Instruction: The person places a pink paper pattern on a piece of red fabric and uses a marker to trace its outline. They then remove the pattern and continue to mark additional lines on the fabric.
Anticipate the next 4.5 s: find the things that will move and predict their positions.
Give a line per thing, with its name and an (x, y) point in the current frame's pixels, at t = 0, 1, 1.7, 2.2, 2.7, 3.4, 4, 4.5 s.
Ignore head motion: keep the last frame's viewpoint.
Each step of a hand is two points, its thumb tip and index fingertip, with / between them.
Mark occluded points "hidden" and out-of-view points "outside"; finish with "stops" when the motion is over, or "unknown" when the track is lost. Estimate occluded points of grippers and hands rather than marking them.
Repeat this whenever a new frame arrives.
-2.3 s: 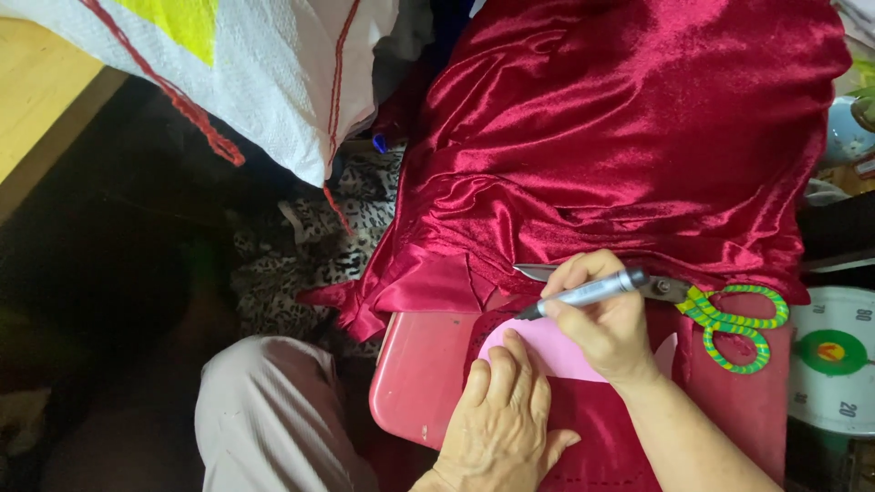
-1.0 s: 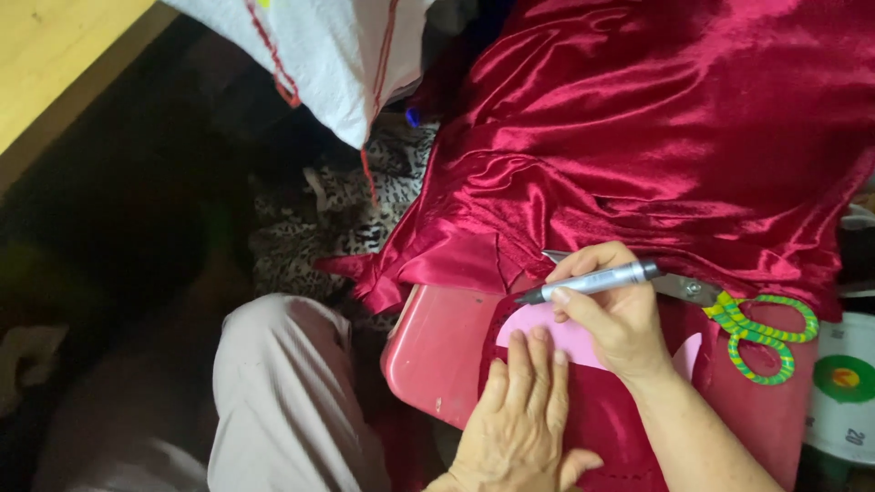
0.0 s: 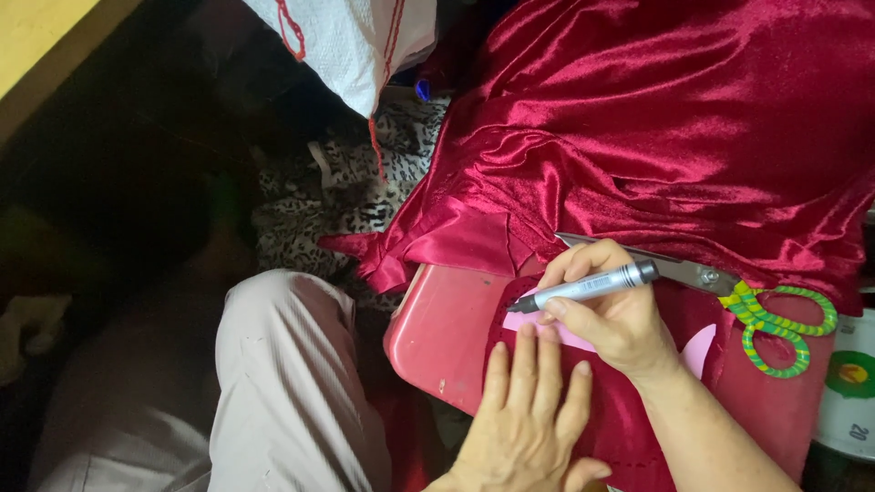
silver and black marker: (582, 288) (587, 289) (581, 294) (587, 288) (623, 268) (786, 248) (771, 336) (761, 334)
left hand: (619, 473)/(584, 364) (592, 472)/(571, 368) (616, 462)/(587, 357) (608, 448)/(588, 347) (600, 423)/(573, 324) (594, 398)/(585, 320) (585, 405)/(566, 347) (588, 363)/(602, 327)
right hand: (553, 303)/(573, 284) (554, 306)/(573, 283) (550, 314)/(567, 289) (552, 301)/(574, 284) (585, 272)/(615, 260) (740, 241)/(777, 235) (727, 325)/(755, 317) (717, 323)/(746, 316)

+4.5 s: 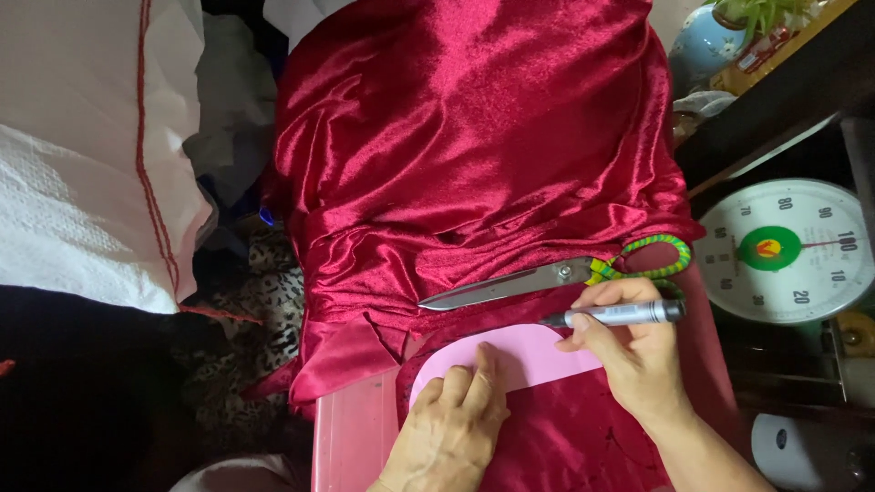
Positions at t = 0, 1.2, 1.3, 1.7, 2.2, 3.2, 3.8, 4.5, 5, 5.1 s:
silver and black marker: (612, 316) (586, 320) (583, 323) (582, 322) (590, 317) (621, 315) (625, 315) (631, 319) stops
left hand: (505, 407)/(498, 368) (470, 404)/(507, 372) (473, 403)/(507, 371) (481, 409)/(496, 395) (493, 406)/(509, 379) (500, 406)/(533, 377) (504, 409)/(538, 376) (506, 405)/(540, 370) (503, 406)/(554, 359) (509, 406)/(556, 360)
right hand: (577, 323)/(595, 305) (556, 334)/(573, 312) (553, 338)/(568, 314) (551, 335)/(565, 313) (553, 325)/(576, 311) (586, 321)/(607, 307) (589, 321)/(610, 307) (596, 324)/(613, 312) (603, 329)/(616, 317) (604, 328)/(617, 314)

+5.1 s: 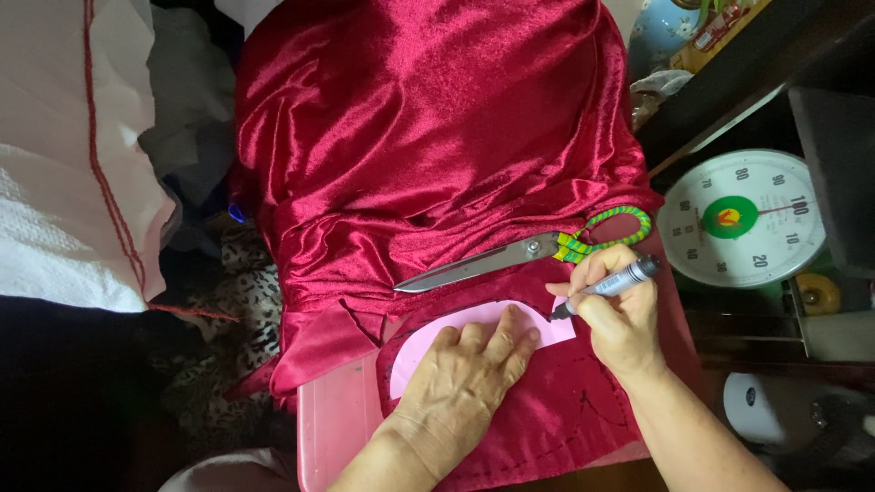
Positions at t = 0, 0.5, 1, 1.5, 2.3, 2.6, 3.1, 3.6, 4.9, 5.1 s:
silver and black marker: (604, 290) (628, 279) (652, 264) (628, 278) (609, 284) (608, 282) (611, 279) (605, 279) (652, 260) (659, 261)
pink paper pattern: (483, 321) (483, 321) (483, 321) (483, 321) (483, 321) (483, 321) (483, 321) (483, 321) (498, 346) (496, 346)
left hand: (492, 382)/(535, 334) (491, 386)/(540, 340) (479, 384)/(544, 339) (489, 380)/(540, 343) (485, 375)/(535, 339) (484, 374)/(535, 339) (485, 374)/(533, 340) (484, 373)/(533, 339) (485, 364)/(470, 304) (484, 364)/(468, 303)
right hand: (577, 298)/(588, 283) (601, 285)/(616, 271) (627, 267)/(643, 256) (590, 282)/(612, 270) (575, 299)/(590, 288) (576, 296)/(589, 286) (580, 287)/(594, 277) (575, 291)/(585, 280) (622, 256)/(644, 249) (628, 253)/(655, 248)

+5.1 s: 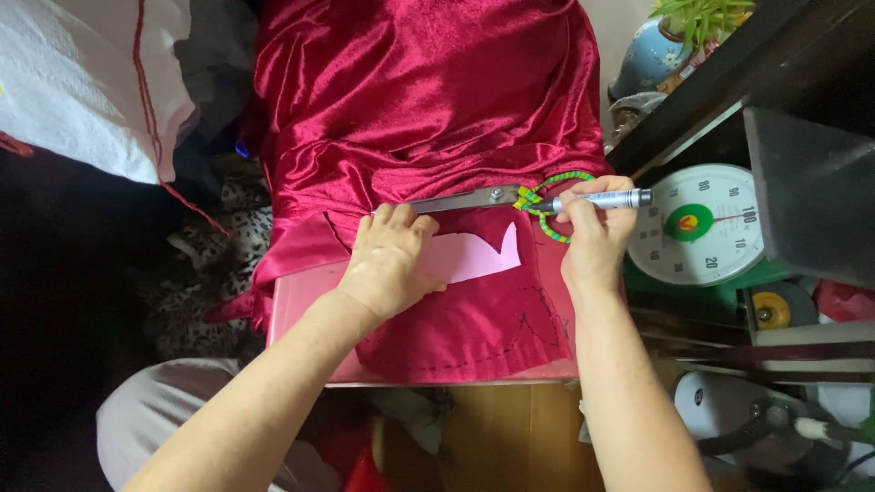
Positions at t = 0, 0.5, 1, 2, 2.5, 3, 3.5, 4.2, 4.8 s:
silver and black marker: (589, 202) (613, 201) (591, 216) (594, 226) (595, 227) (594, 227) (580, 236) (560, 240) (562, 241)
pink paper pattern: (446, 258) (330, 290) (215, 414) (223, 413) (227, 411) (231, 410) (231, 410) (232, 410) (237, 407)
left hand: (439, 290)/(431, 234) (312, 280)/(298, 266) (196, 428)/(182, 426) (205, 420)/(196, 416) (208, 420)/(199, 415) (211, 416)/(203, 411) stops
right hand: (565, 195)/(587, 191) (592, 191)/(609, 189) (564, 223)/(581, 205) (571, 233)/(585, 218) (574, 232)/(588, 217) (571, 234)/(585, 218) (556, 246)/(571, 226) (537, 253)/(549, 232) (541, 253)/(552, 236)

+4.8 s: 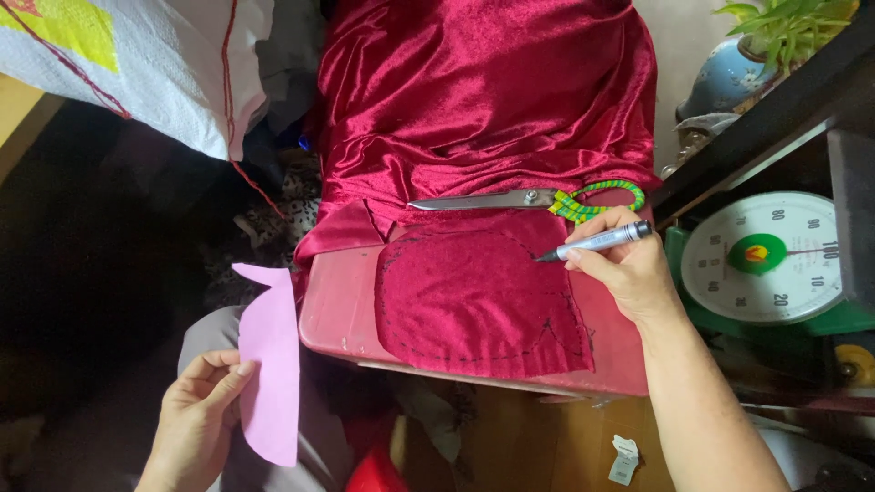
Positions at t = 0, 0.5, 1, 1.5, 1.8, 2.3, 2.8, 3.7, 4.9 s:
pink paper pattern: (269, 365) (384, 267) stops
left hand: (247, 367)/(242, 359) (370, 258)/(355, 234) (488, 249)/(529, 240) (483, 247)/(528, 242) (481, 248)/(529, 242) (482, 250)/(527, 244) (484, 249)/(529, 242) (478, 268)/(506, 247) (498, 299)/(529, 279)

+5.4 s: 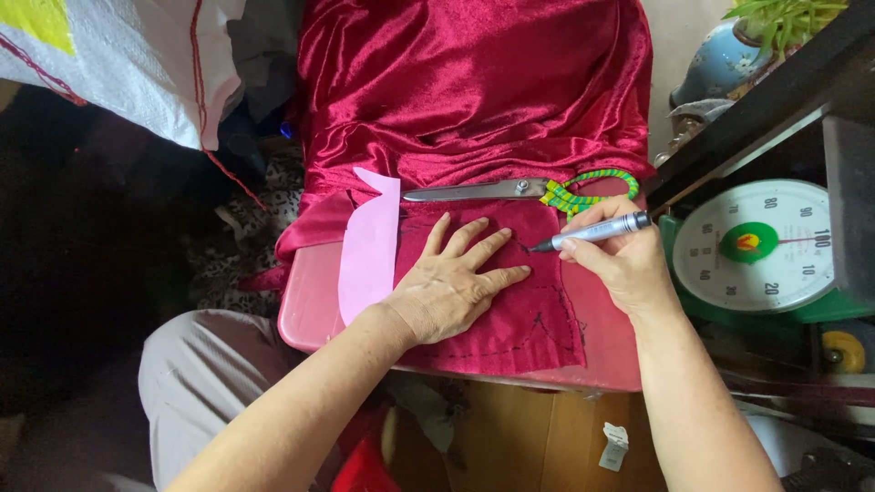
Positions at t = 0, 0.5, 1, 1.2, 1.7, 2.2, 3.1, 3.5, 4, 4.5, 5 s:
silver and black marker: (591, 234) (590, 232) (590, 230) (596, 227) (620, 213) (578, 250) (577, 250) (573, 254) (571, 247) (583, 258) (622, 246)
pink paper pattern: (368, 260) (368, 260) (368, 260) (368, 260) (368, 260) (368, 260) (368, 260) (368, 260) (366, 262) (337, 250) (319, 235)
left hand: (487, 295)/(522, 274) (486, 295)/(521, 274) (486, 297)/(523, 273) (485, 296)/(524, 273) (492, 305)/(489, 273) (497, 297)/(486, 261) (515, 295)/(510, 288) (512, 290)/(513, 286) (379, 295)/(339, 238) (356, 288)/(318, 209) (318, 258)/(311, 201)
right hand: (562, 242)/(584, 222) (561, 241)/(583, 222) (561, 238)/(581, 220) (568, 231)/(589, 213) (615, 229)/(620, 195) (560, 304)/(560, 260) (557, 294)/(558, 258) (556, 293)/(555, 262) (549, 300)/(551, 257) (551, 320)/(557, 259) (585, 284)/(608, 247)

